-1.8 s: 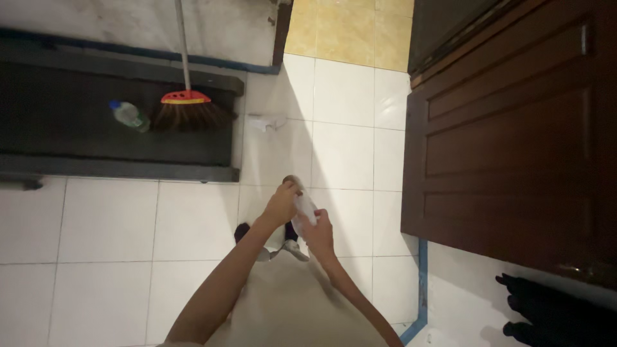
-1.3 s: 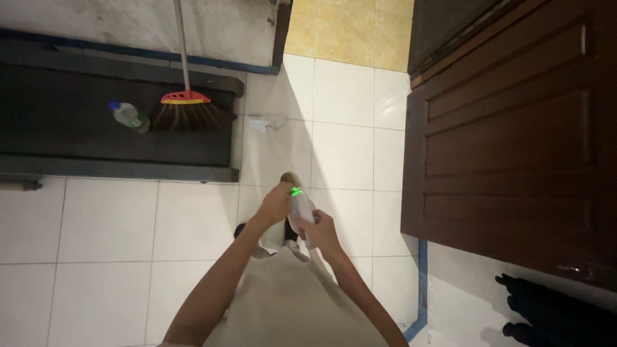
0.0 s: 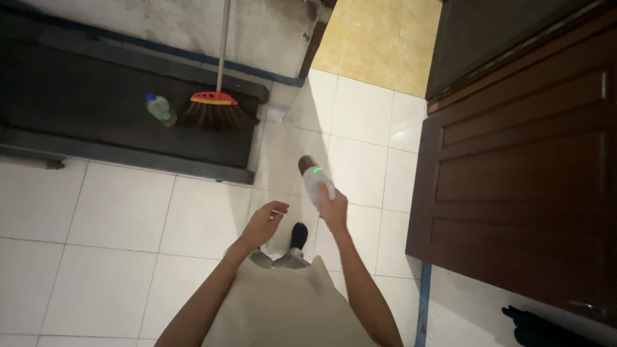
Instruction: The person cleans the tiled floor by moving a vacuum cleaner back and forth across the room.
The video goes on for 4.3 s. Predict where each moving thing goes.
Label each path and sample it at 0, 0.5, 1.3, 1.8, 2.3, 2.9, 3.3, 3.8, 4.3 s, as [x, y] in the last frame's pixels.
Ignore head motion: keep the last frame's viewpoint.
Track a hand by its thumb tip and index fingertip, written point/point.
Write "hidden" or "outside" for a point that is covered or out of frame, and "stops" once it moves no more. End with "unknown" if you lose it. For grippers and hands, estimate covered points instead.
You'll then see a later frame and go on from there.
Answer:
white stick vacuum cleaner: [313, 173] [308, 179] [332, 187] [349, 164] [371, 131] [395, 136] [414, 167] [410, 152] [414, 151]
left hand: [281, 213]/[286, 207] [278, 214]/[284, 207] [276, 215]/[284, 208] [296, 199]/[303, 192] [336, 164]/[343, 158] [362, 162]/[367, 157] [355, 161]/[366, 158] [355, 152]/[365, 152] [359, 153]/[370, 155]
right hand: [323, 181]/[319, 190] [320, 189]/[323, 195] [349, 192]/[348, 204] [366, 169]/[364, 180] [377, 146]/[371, 156] [403, 148]/[395, 161] [435, 173]/[424, 188] [424, 164]/[414, 176] [419, 162]/[413, 168]

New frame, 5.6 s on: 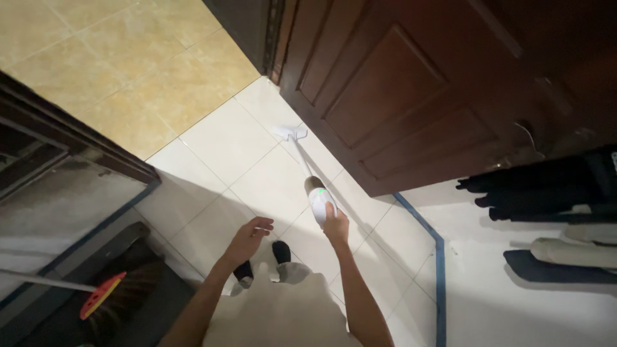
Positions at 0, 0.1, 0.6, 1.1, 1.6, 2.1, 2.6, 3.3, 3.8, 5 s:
white stick vacuum cleaner: [316, 190] [321, 195] [324, 204] [332, 229] [352, 259] [378, 295] [369, 283] [356, 296] [358, 299] [362, 322]
left hand: [260, 232]/[270, 223] [259, 232]/[270, 223] [265, 239]/[275, 232] [272, 250]/[277, 244] [275, 258]/[283, 255] [314, 288]/[320, 285] [320, 295]/[327, 292] [291, 310]/[299, 307] [287, 330]/[294, 329] [302, 333]/[305, 319]
right hand: [331, 201]/[330, 207] [339, 204]/[337, 212] [337, 217]/[332, 229] [352, 242]/[353, 243] [373, 270]/[372, 276] [402, 303]/[398, 314] [380, 300]/[374, 307] [352, 330]/[364, 324] [360, 320]/[373, 310] [386, 346]/[388, 327]

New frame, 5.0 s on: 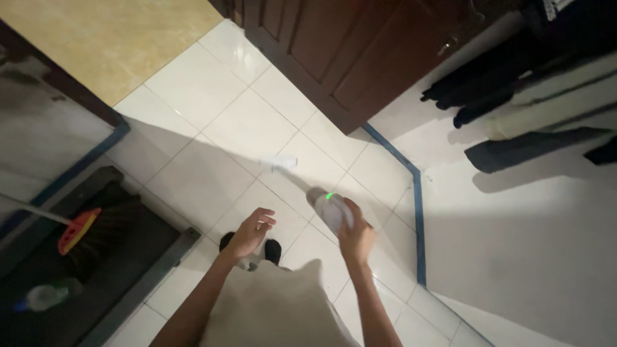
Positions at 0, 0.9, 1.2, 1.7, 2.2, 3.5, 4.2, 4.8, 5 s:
white stick vacuum cleaner: [321, 200] [292, 177] [309, 208] [276, 209] [279, 260] [289, 300] [313, 329] outside outside
left hand: [269, 224]/[272, 214] [273, 238]/[275, 229] [266, 242]/[268, 230] [244, 263]/[247, 253] [252, 292]/[255, 280] [274, 317]/[275, 304] [287, 322]/[287, 312] outside outside
right hand: [345, 220]/[345, 200] [310, 194]/[309, 176] [339, 214]/[332, 192] [298, 230]/[296, 208] [305, 270]/[304, 252] [319, 302]/[310, 286] [340, 327]/[330, 310] outside outside

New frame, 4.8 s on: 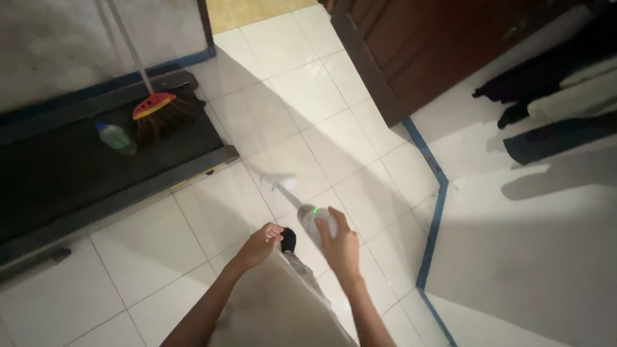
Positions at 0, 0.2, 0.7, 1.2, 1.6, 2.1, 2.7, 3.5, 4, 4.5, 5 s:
white stick vacuum cleaner: [309, 215] [300, 213] [321, 234] [346, 216] [354, 203] [373, 216] [383, 190] [399, 191] [387, 185] [380, 188] [393, 174]
left hand: [276, 237]/[280, 232] [275, 244]/[280, 239] [273, 249]/[278, 243] [292, 238]/[297, 232] [304, 235]/[308, 230] [316, 227]/[320, 222] [325, 223]/[328, 217] [340, 208]/[345, 205] [338, 179]/[344, 178] [339, 175]/[344, 175] [348, 180]/[351, 182]
right hand: [319, 220]/[329, 208] [308, 227]/[313, 219] [338, 242]/[346, 234] [362, 227]/[369, 217] [361, 217]/[368, 207] [386, 231]/[393, 224] [392, 203]/[398, 194] [409, 204]/[417, 200] [397, 197]/[407, 193] [374, 206]/[368, 216] [395, 188]/[381, 197]

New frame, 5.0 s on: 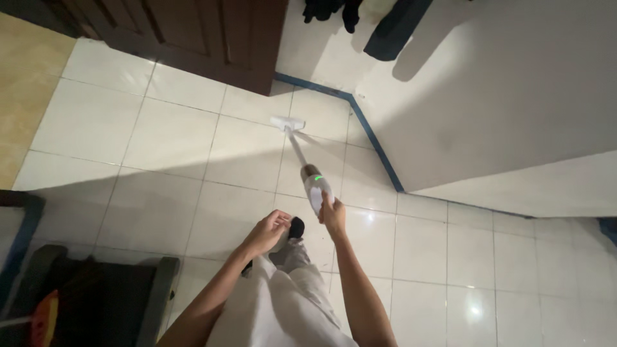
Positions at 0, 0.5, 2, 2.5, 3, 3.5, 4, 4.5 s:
white stick vacuum cleaner: [312, 178] [329, 164] [361, 136] [362, 142] [366, 142] [353, 137] [349, 129] [366, 136]
left hand: [285, 223]/[288, 219] [291, 196]/[295, 191] [318, 168]/[322, 165] [310, 165]/[314, 164] [309, 164]/[313, 162] [307, 161]/[311, 160] [286, 158]/[293, 157] [317, 156]/[322, 154]
right hand: [324, 190]/[321, 204] [345, 175]/[339, 188] [372, 146]/[366, 161] [379, 148]/[372, 166] [380, 153]/[372, 170] [358, 149]/[344, 160] [356, 134]/[347, 148] [372, 147]/[380, 156]

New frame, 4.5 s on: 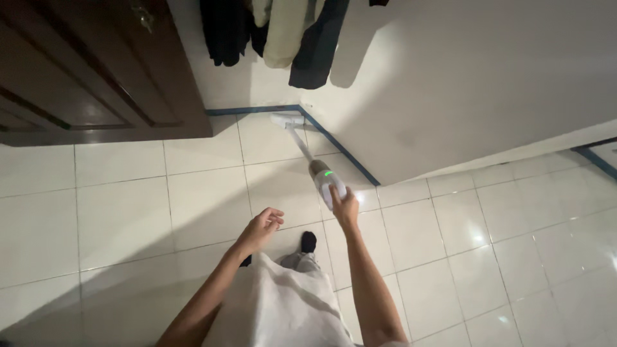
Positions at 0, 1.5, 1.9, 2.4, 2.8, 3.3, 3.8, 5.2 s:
white stick vacuum cleaner: [322, 174] [375, 144] [399, 155] [397, 185] [360, 154] [346, 163] [332, 176] [345, 177]
left hand: [277, 222]/[281, 216] [344, 205]/[346, 200] [344, 205]/[345, 199] [350, 213]/[352, 208] [326, 213]/[328, 207] [313, 218]/[315, 213] [304, 222]/[306, 214] [310, 220]/[312, 213]
right hand: [331, 187]/[343, 189] [394, 147]/[397, 136] [420, 149]/[421, 139] [416, 194]/[419, 182] [376, 161]/[379, 151] [358, 171]/[362, 159] [346, 187]/[348, 176] [358, 182]/[361, 172]

